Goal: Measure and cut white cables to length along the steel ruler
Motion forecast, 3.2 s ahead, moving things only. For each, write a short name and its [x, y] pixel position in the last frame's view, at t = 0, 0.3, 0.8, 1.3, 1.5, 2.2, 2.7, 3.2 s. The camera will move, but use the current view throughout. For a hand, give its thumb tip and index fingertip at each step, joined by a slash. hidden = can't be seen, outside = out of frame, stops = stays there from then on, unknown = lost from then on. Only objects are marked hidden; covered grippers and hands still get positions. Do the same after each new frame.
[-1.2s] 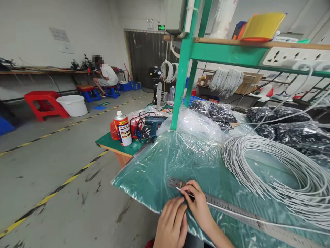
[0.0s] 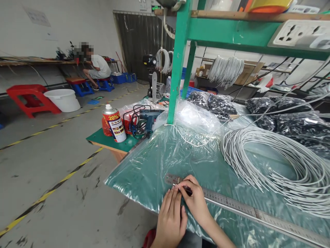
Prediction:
white cable: [247, 216] [247, 215] [251, 217] [260, 220] [264, 221] [273, 221] [281, 223] [281, 222]
left hand: [179, 207]/[181, 192] [180, 206]/[182, 191] [180, 205]/[183, 188] [176, 205]/[182, 188] [176, 204]/[182, 188] [177, 200]/[183, 186] [177, 196]/[184, 181] [176, 194]/[182, 181]
right hand: [181, 184]/[177, 188] [181, 184]/[178, 188] [185, 184]/[179, 180] [184, 184]/[176, 184] [184, 184]/[176, 183] [185, 184]/[176, 175] [184, 184]/[176, 173] [183, 183]/[175, 172]

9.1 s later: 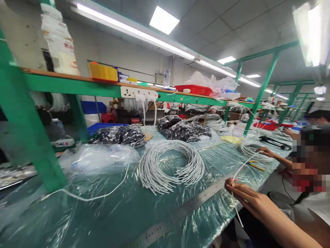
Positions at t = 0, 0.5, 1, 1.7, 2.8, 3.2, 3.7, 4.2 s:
white cable: [242, 167] [175, 238] [165, 247] outside [173, 241] [173, 242] outside outside
right hand: [241, 197]/[227, 188] outside outside outside outside outside outside outside

